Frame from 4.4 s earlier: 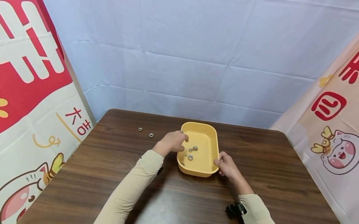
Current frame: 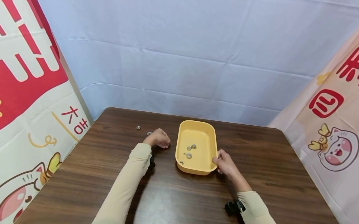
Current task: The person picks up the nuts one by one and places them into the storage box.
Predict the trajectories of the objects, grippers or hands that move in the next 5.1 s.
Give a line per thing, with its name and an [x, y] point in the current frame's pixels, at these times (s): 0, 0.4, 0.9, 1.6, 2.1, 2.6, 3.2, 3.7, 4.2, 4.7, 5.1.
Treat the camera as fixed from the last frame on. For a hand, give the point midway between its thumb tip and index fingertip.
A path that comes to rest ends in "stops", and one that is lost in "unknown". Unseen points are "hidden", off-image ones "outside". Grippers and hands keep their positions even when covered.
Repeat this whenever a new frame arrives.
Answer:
tiny silver nut: hidden hidden hidden [174, 142] [178, 145] [182, 145] [187, 148] hidden hidden hidden [190, 153]
left hand: [174, 143] [172, 144] [172, 145] [178, 142] [183, 141] [188, 142] [193, 142] [193, 139] [195, 147] [196, 146] [198, 144]

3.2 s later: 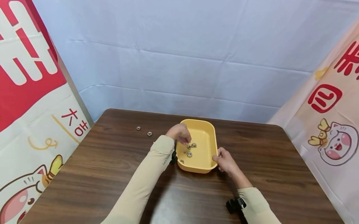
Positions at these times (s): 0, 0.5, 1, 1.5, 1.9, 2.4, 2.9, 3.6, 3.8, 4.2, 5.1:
left hand: [193, 140] [194, 138] [196, 145] [197, 145] [199, 143] [198, 144] [198, 143] [186, 140] [183, 141] [173, 143] [160, 147]

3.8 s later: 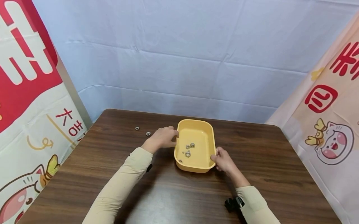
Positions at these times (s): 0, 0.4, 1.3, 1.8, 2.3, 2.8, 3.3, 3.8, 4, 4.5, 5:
left hand: [181, 140] [172, 143] [159, 147] [156, 148] [158, 148] [158, 147] [157, 148] [158, 148] [158, 148] [159, 147] [163, 147]

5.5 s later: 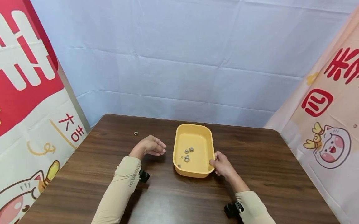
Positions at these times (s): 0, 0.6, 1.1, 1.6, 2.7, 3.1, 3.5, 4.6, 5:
tiny silver nut: [164, 151] [170, 150] [176, 148] [180, 149] hidden hidden hidden hidden hidden
left hand: [169, 149] [175, 149] [180, 148] [184, 147] [187, 147] [189, 149] [189, 149] [192, 149] [185, 145]

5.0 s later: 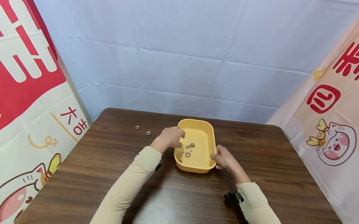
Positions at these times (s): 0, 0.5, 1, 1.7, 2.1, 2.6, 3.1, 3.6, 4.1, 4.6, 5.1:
left hand: [187, 141] [179, 140] [171, 140] [159, 137] [157, 138] [153, 135] stops

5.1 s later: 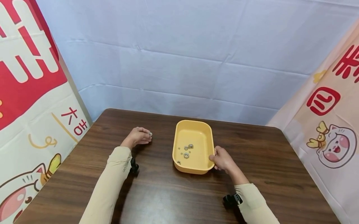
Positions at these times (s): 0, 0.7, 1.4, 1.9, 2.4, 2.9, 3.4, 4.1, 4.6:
large silver nut: [150, 134] [155, 136] [165, 139] [171, 140] [175, 141] [179, 143] [185, 145] [187, 146] hidden
left hand: [155, 134] [159, 136] [169, 139] [175, 140] [179, 141] [184, 141] [189, 143] [192, 142] [193, 147]

